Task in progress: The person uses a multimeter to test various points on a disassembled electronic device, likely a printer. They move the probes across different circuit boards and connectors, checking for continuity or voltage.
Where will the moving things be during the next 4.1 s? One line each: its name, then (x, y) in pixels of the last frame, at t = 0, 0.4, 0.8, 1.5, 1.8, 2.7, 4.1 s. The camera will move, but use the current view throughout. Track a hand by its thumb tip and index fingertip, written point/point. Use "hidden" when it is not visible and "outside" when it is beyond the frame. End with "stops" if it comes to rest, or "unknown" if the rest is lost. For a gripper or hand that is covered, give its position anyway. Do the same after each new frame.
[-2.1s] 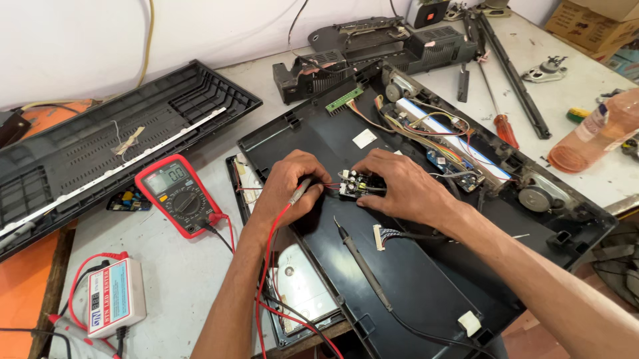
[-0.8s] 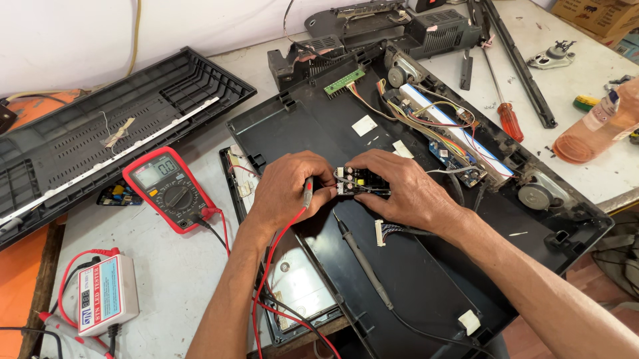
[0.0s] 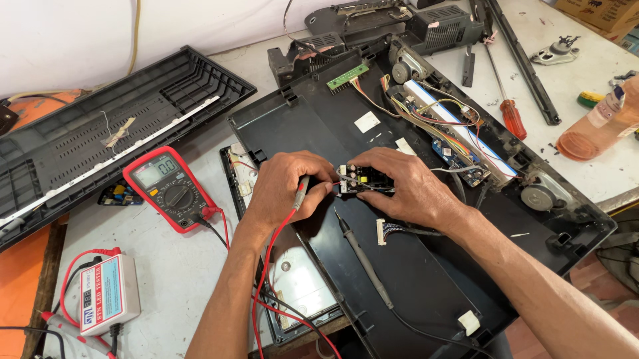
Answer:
red multimeter probe with grey handle: (301, 193) (281, 178) (266, 179) (305, 269) (305, 298) hidden hidden
small circuit board with yellow transformers: (368, 181) (376, 170) (376, 164) (378, 176) (404, 200) stops
thin red and black wire with white connector: (335, 183) (310, 155) (287, 173) (341, 228) (330, 221) (319, 231) (319, 231)
black power plug with cord: hidden hidden hidden outside outside outside (469, 339)
left hand: (326, 190)/(331, 186) (308, 150)/(316, 139) (279, 145)/(275, 145) (324, 240)/(324, 228) (316, 250)/(323, 208) outside outside
right hand: (362, 196)/(353, 163) (367, 184)/(363, 147) (370, 180)/(365, 140) (372, 194)/(366, 155) (403, 266)/(391, 209) outside (464, 314)/(449, 320)

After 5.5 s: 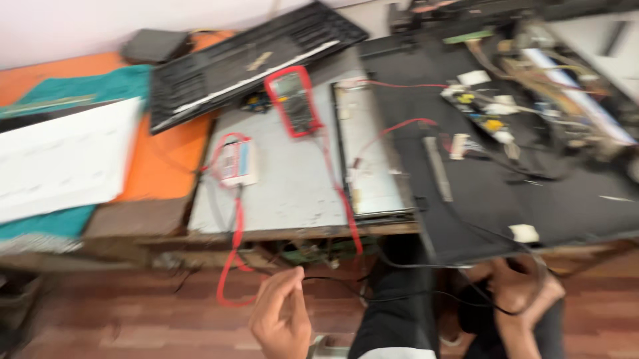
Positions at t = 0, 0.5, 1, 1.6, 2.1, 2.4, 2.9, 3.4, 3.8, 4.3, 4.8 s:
thin red and black wire with white connector: (402, 125) (402, 125) (402, 125) (402, 125) (402, 125) (402, 125) (402, 125) (402, 125) (392, 128) (382, 114) (297, 163)
LED tester probe with red tip and red lead: (213, 182) (213, 182) (210, 182) outside (49, 200) (152, 148) (121, 145) (171, 227) (270, 172) (239, 190) (248, 226)
LED tester probe with black tip and black lead: hidden hidden hidden hidden hidden hidden hidden (413, 229) (477, 111) (464, 78) (311, 180)
left hand: (291, 282)/(292, 275) (226, 255)/(215, 251) (223, 194)/(218, 201) outside/(15, 333) (88, 207)/(112, 214) (163, 151)/(174, 155) (158, 153)/(188, 161) (309, 268)/(314, 277) (276, 207)/(301, 206) (247, 209)/(243, 189) (238, 218)/(261, 202)
right hand: (493, 251)/(502, 265) (500, 273)/(513, 279) unknown

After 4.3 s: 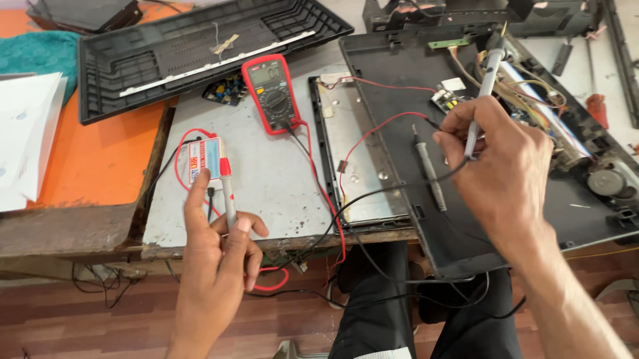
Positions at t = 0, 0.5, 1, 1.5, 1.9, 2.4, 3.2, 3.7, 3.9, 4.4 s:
thin red and black wire with white connector: (389, 121) (286, 166) (285, 169) (286, 167) (287, 165) (274, 161) (270, 150) stops
LED tester probe with red tip and red lead: (229, 197) (232, 239) (222, 228) (232, 230) (236, 222) (224, 204) (234, 287) (238, 281) (266, 254) (292, 205)
LED tester probe with black tip and black lead: (484, 95) (308, 187) (310, 185) (312, 185) (311, 183) (322, 172) (261, 239) (248, 233) (223, 233) (180, 225)
left hand: (243, 222)/(235, 197) (228, 231)/(252, 211) (241, 221)/(250, 209) (250, 227)/(262, 223) (252, 220)/(271, 222) (238, 201)/(260, 208) (271, 278)/(270, 260) (274, 277)/(269, 242) (248, 244)/(245, 231) (193, 227)/(196, 223)
right hand: (433, 139)/(446, 129) (289, 209)/(297, 199) (293, 208)/(302, 204) (293, 207)/(303, 205) (298, 206)/(301, 203) (314, 192)/(301, 161) (278, 262)/(264, 240) (259, 264)/(261, 231) (290, 242)/(277, 219) (283, 189)/(279, 176)

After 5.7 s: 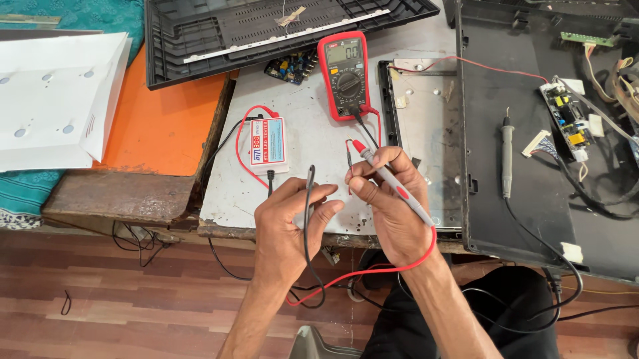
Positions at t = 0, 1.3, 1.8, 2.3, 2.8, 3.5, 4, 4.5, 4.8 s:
LED tester probe with red tip and red lead: (392, 183) (393, 202) (380, 205) (379, 206) (379, 207) (384, 208) (414, 236) (401, 232) (399, 230)
LED tester probe with black tip and black lead: (307, 202) (313, 199) (319, 202) (326, 201) (327, 200) (340, 190) (344, 192) stops
left hand: (341, 204)/(332, 187) (318, 202)/(320, 198) (324, 204)/(321, 205) (329, 203)/(328, 204) (334, 203)/(332, 202) (335, 203)/(351, 195) (344, 206)/(352, 199) stops
right hand: (353, 184)/(372, 169) (360, 198)/(373, 183) (358, 204)/(366, 187) (357, 203)/(366, 188) (356, 203)/(365, 187) (370, 198)/(369, 176) (391, 223)/(378, 213) (379, 223)/(368, 214) (375, 222)/(366, 214)

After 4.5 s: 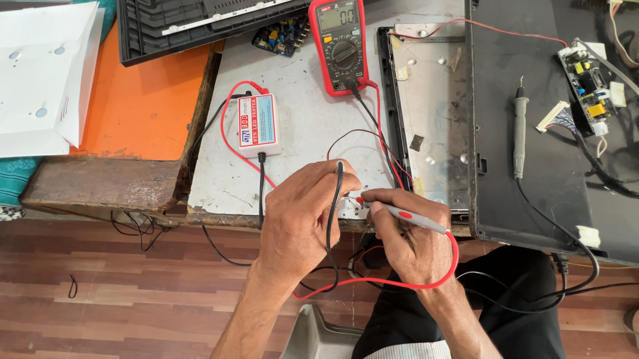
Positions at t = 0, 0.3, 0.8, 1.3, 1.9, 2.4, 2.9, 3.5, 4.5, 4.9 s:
LED tester probe with red tip and red lead: (402, 214) (400, 213) (394, 209) (382, 207) (374, 204) (374, 202) (358, 205) hidden (328, 205) (333, 215)
LED tester probe with black tip and black lead: (341, 177) (341, 175) (344, 176) (343, 177) (346, 189) (339, 198) hidden hidden (300, 202) (302, 210)
black plastic TV back panel with electronics: (566, 120) (566, 120) (566, 120) (566, 120) (566, 120) (566, 120) (566, 120) (566, 120) outside (591, 137)
left hand: (340, 192)/(350, 182) (340, 193)/(349, 181) (343, 197)/(350, 187) (347, 183)/(333, 175) (361, 192)/(366, 183) (365, 209)/(373, 185) (346, 206)/(351, 189) (320, 209)/(330, 199) (332, 208)/(331, 198) (330, 209)/(334, 196)
right hand: (378, 205)/(367, 196) (375, 204)/(365, 196) (369, 206)/(366, 201) (363, 203)/(364, 196) (368, 210)/(369, 198) (366, 215)/(373, 202) (362, 215)/(360, 192) (442, 217)/(444, 199) outside (600, 279)/(581, 253)

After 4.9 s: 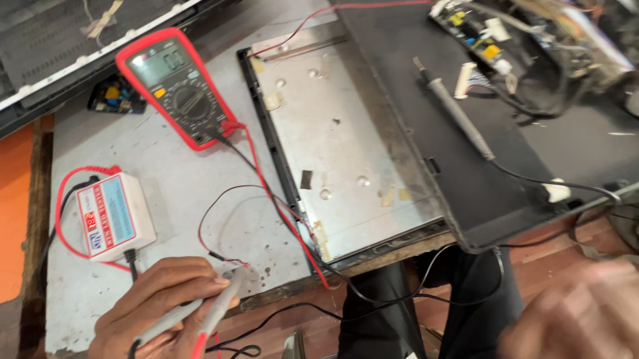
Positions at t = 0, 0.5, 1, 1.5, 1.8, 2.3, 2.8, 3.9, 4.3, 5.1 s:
LED tester probe with red tip and red lead: (223, 302) (229, 302) (237, 282) (230, 286) (217, 292) (210, 304) (206, 308) (206, 292) (211, 281) (206, 272)
LED tester probe with black tip and black lead: (175, 316) (185, 312) (201, 294) (190, 299) (174, 311) (187, 313) (194, 307) (179, 289) (181, 279) (170, 274)
left hand: (218, 294)/(218, 278) (226, 290)/(220, 278) (236, 284)/(226, 268) (236, 282)/(221, 266) (224, 288)/(203, 269) (198, 296)/(187, 280) (201, 303)/(180, 289) (192, 303)/(189, 292) (199, 294)/(190, 285) (192, 285)/(199, 273)
right hand: (511, 302)/(488, 269) (348, 201)/(305, 261) (340, 200)/(307, 255) (333, 195)/(304, 204) (308, 212)/(286, 212) (332, 262)/(336, 233) (329, 305)/(327, 282) (303, 225)/(292, 229) (302, 237)/(275, 227) (317, 221)/(293, 243)

